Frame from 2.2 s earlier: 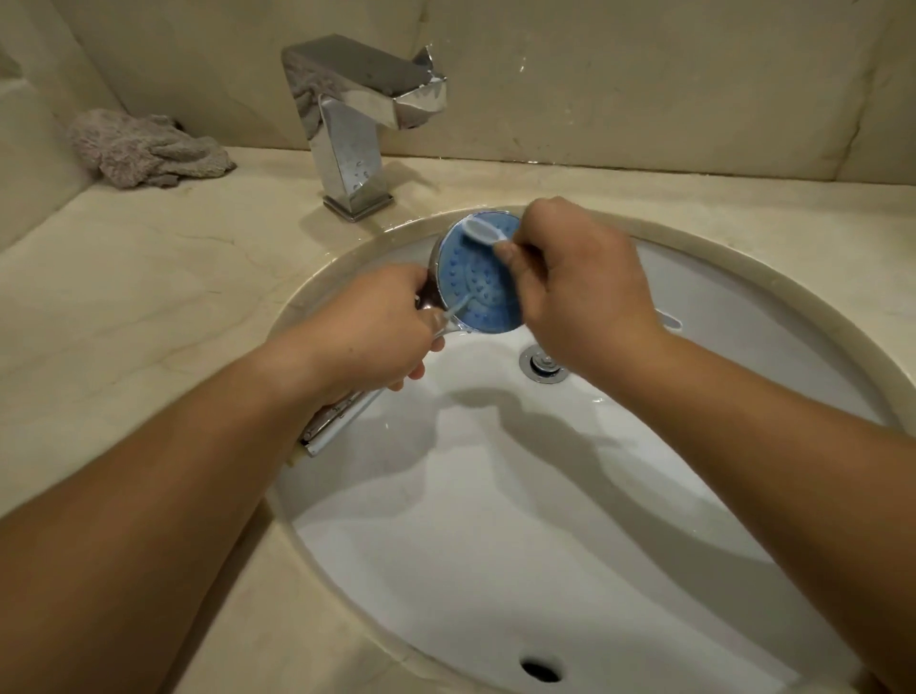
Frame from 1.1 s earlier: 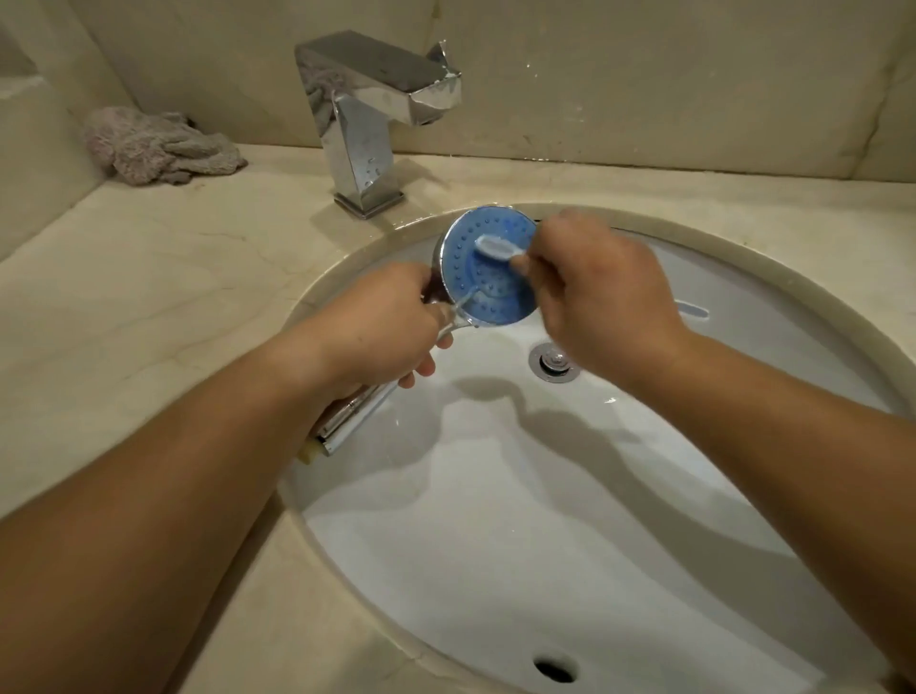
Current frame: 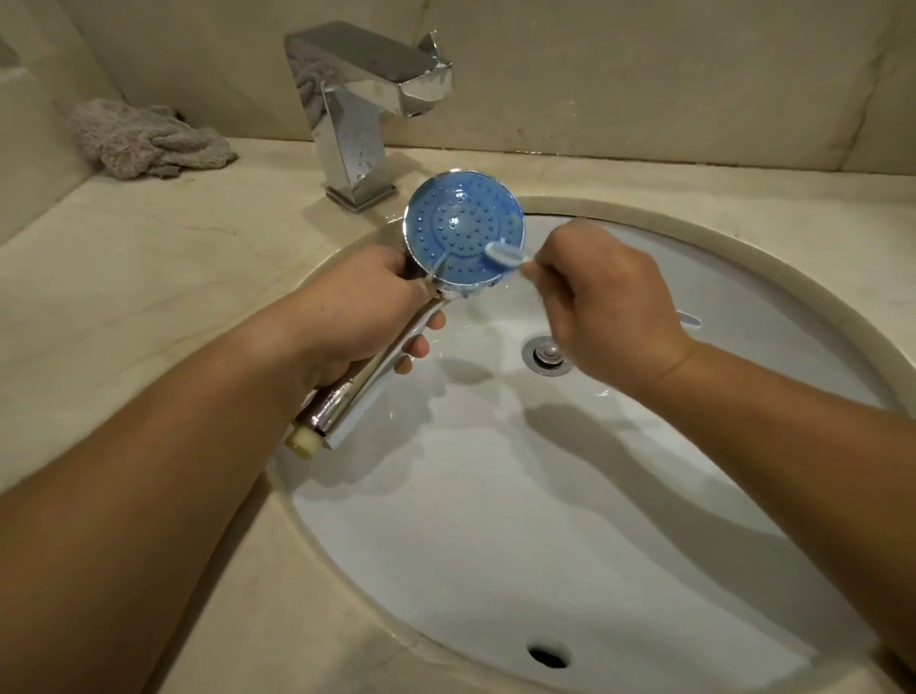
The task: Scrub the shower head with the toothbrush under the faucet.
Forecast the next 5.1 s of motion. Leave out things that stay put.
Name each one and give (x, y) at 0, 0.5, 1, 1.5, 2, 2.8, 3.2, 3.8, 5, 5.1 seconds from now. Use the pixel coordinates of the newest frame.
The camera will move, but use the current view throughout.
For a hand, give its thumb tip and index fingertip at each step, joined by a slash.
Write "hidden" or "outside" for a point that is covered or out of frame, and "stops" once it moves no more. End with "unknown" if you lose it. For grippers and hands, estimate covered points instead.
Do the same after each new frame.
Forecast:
chrome shower head with blue face: (442, 266) (445, 267) (455, 278) (441, 291) (442, 290) (451, 300) (452, 300) (449, 300) (435, 296) (432, 296)
white toothbrush with blue bristles: (520, 260) (514, 269) (505, 272) (539, 184) (481, 48) (476, 37) (478, 35) (491, 42) (467, 248) (447, 273)
left hand: (430, 279)/(449, 290) (432, 278)/(451, 289) (434, 282)/(452, 292) (420, 298)/(434, 306) (418, 293)/(430, 295) (429, 304)/(440, 312) (430, 304)/(440, 314) (429, 308)/(443, 318) (420, 293)/(428, 305) (419, 290)/(428, 302)
right hand: (538, 258)/(554, 271) (531, 265)/(547, 280) (522, 265)/(536, 277) (513, 207)/(532, 226) (447, 76)/(436, 75) (444, 50)/(439, 63) (444, 48)/(442, 62) (451, 52)/(452, 76) (488, 269)/(489, 271) (473, 290)/(476, 291)

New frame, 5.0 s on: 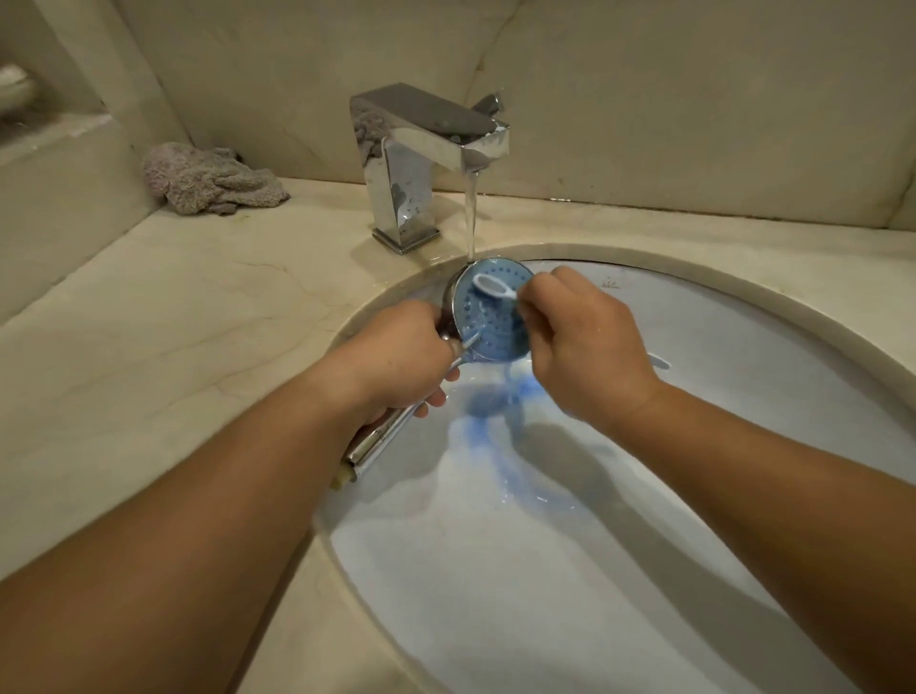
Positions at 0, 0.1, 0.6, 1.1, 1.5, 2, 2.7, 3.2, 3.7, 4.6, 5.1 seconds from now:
chrome shower head with blue face: (475, 338) (472, 338) (477, 339) (470, 331) (470, 323) (469, 313) (462, 316) (467, 320) (473, 325) stops
white toothbrush with blue bristles: (510, 293) (489, 316) (490, 300) (497, 306) (499, 304) (499, 340) (532, 307) (532, 301) (520, 280) (494, 317) (490, 305)
left hand: (461, 334)/(467, 346) (460, 331)/(467, 343) (462, 332)/(467, 343) (457, 327)/(466, 333) (456, 326)/(466, 334) (452, 328)/(470, 330) (444, 325)/(468, 316) (445, 325)/(468, 310) (453, 325)/(463, 316) (455, 322)/(462, 323) (449, 326)/(461, 328)
right hand: (530, 314)/(531, 316) (514, 334)/(517, 336) (512, 314)/(513, 322) (529, 321)/(524, 323) (525, 319)/(523, 323) (517, 344)/(519, 347) (550, 315)/(554, 331) (551, 306)/(555, 323) (536, 288)/(538, 297) (520, 315)/(534, 331) (516, 311)/(523, 327)

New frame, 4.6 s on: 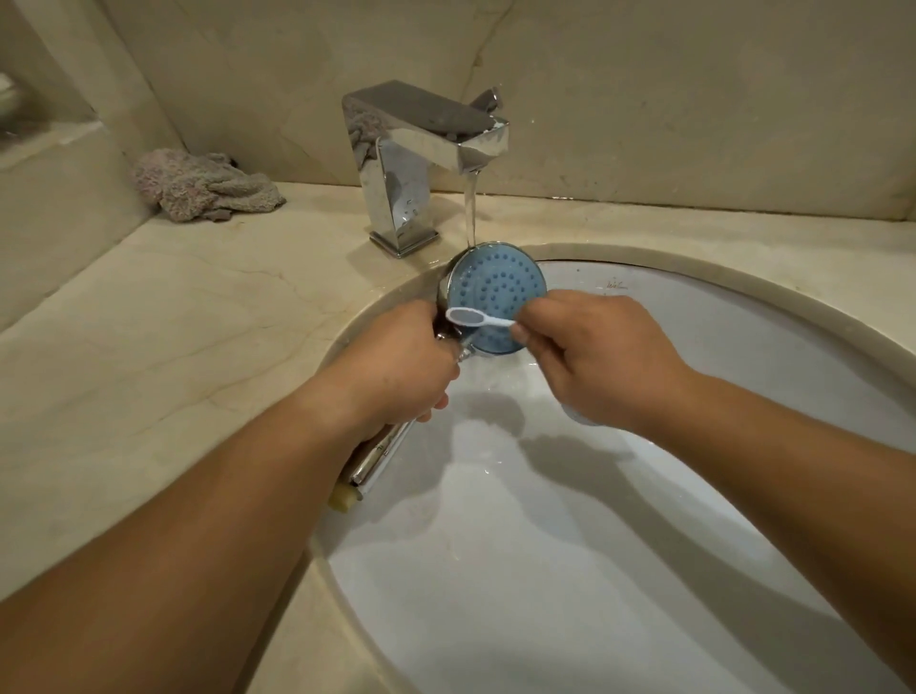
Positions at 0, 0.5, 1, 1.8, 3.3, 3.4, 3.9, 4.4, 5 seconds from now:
chrome shower head with blue face: (472, 336) (475, 335) (478, 332) (472, 323) (475, 322) (474, 330) (476, 330) (478, 324) (472, 316)
white toothbrush with blue bristles: (495, 322) (491, 309) (494, 296) (546, 265) (525, 276) (507, 309) (512, 299) (518, 267) (510, 276)
left hand: (455, 327)/(463, 327) (449, 331)/(462, 332) (454, 334)/(459, 333) (446, 332)/(467, 319) (448, 325)/(472, 314) (450, 328)/(471, 324) (454, 325)/(471, 327) (455, 326)/(472, 323) (448, 319)/(470, 304)
right hand: (522, 319)/(537, 336) (519, 315)/(526, 331) (515, 302)/(532, 325) (569, 278)/(582, 312) (543, 292)/(555, 306) (531, 317)/(545, 325) (536, 313)/(546, 322) (532, 279)/(545, 300) (529, 287)/(542, 307)

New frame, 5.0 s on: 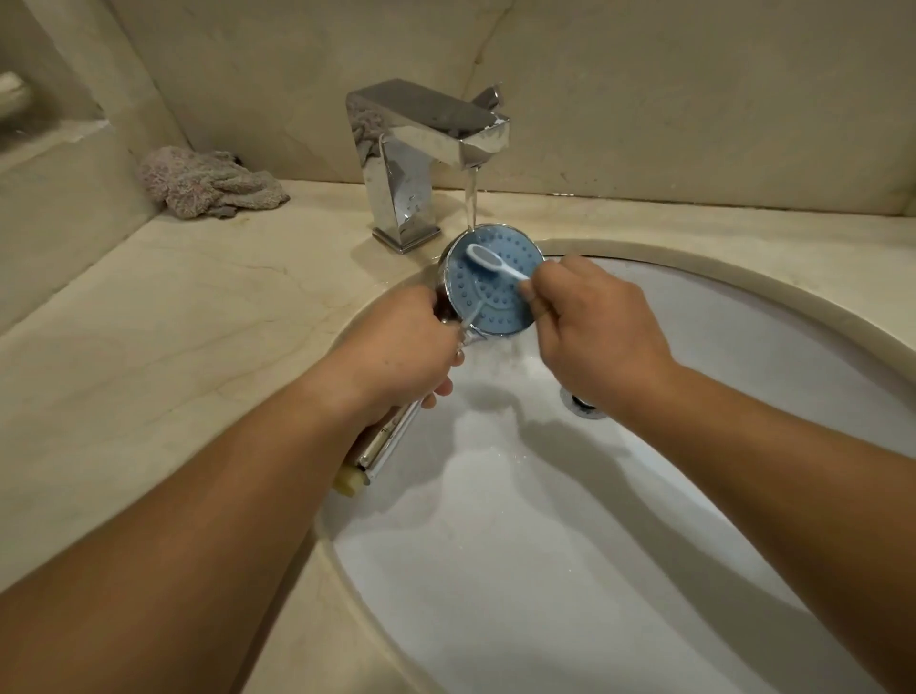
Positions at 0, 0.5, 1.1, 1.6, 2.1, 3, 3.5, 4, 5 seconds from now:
chrome shower head with blue face: (474, 310) (464, 308) (461, 301) (457, 297) (459, 299) (475, 312) (473, 305) (469, 299) (456, 290)
white toothbrush with blue bristles: (511, 270) (515, 281) (521, 303) (534, 284) (534, 270) (532, 244) (516, 260) (533, 249) (547, 269)
left hand: (450, 313)/(472, 299) (442, 313)/(465, 300) (441, 308)/(460, 305) (438, 306)/(456, 305) (438, 306)/(453, 304) (451, 311)/(467, 296) (448, 307)/(469, 298) (448, 301)/(464, 301) (441, 299)/(458, 305)
right hand: (530, 281)/(543, 301) (532, 290)/(547, 311) (542, 312)/(555, 329) (552, 297)/(565, 320) (552, 284)/(565, 307) (546, 268)/(557, 285) (533, 281)/(543, 289) (552, 272)/(560, 285) (568, 285)/(577, 306)

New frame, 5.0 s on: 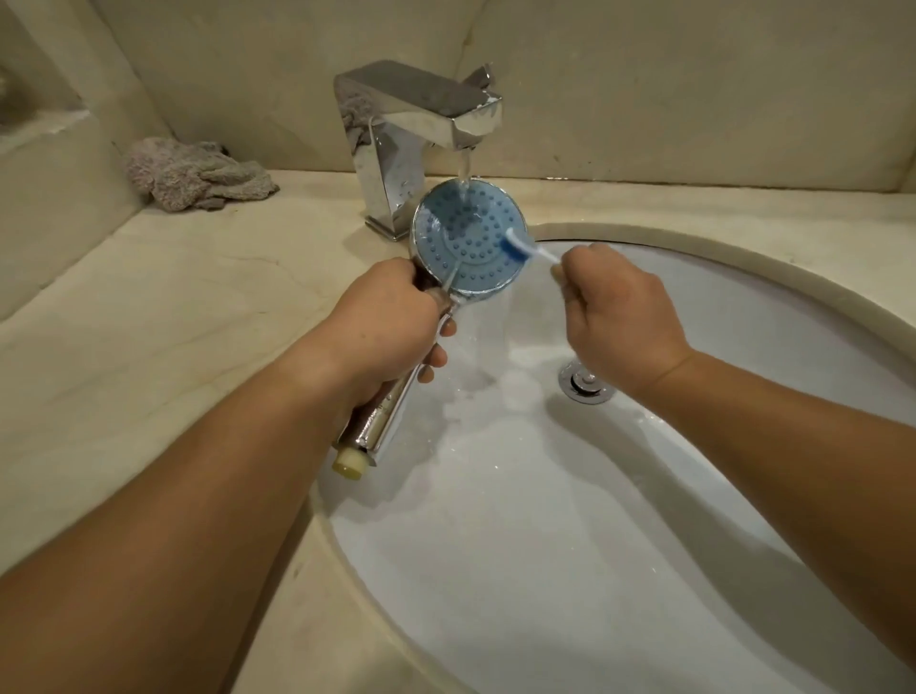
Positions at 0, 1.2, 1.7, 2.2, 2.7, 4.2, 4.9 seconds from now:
chrome shower head with blue face: (452, 276) (467, 297) (472, 292) (472, 303) (457, 297) (462, 299) (454, 294)
white toothbrush with blue bristles: (544, 253) (531, 231) (498, 228) (481, 237) (473, 246) (501, 215) (497, 219)
left hand: (438, 286)/(455, 291) (450, 311)/(467, 286) (452, 243)/(491, 290) (458, 225)/(513, 292) (439, 203)/(485, 289) (433, 202)/(489, 282) (421, 199)/(486, 273)
right hand: (565, 269)/(574, 290) (548, 246)/(546, 240) (506, 227)/(507, 226) (482, 239)/(492, 244) (480, 254)/(491, 255) (497, 221)/(510, 237) (505, 223)/(515, 239)

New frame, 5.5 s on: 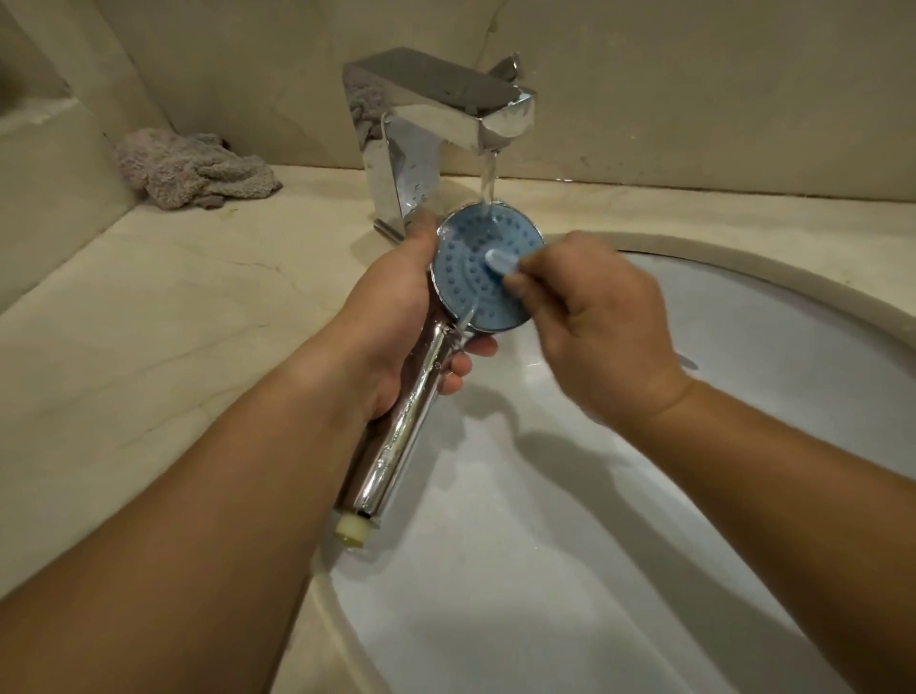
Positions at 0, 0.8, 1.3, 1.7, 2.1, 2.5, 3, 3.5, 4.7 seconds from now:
white toothbrush with blue bristles: (510, 265) (547, 254) (557, 214) (508, 224) (519, 234) (486, 271) (490, 255) (485, 268) (551, 211)
left hand: (426, 205)/(499, 287) (417, 200)/(499, 274) (434, 201)/(504, 280) (453, 202)/(513, 284) (451, 206)/(508, 289) (443, 201)/(509, 279) (450, 202)/(511, 285) (440, 202)/(509, 286) (427, 197)/(507, 272)
right hand: (516, 267)/(531, 282) (556, 261)/(569, 275) (561, 218)/(569, 240) (524, 229)/(536, 250) (524, 240)/(535, 258) (507, 273)/(517, 284) (507, 256)/(520, 271) (501, 268)/(515, 282) (562, 217)/(566, 239)

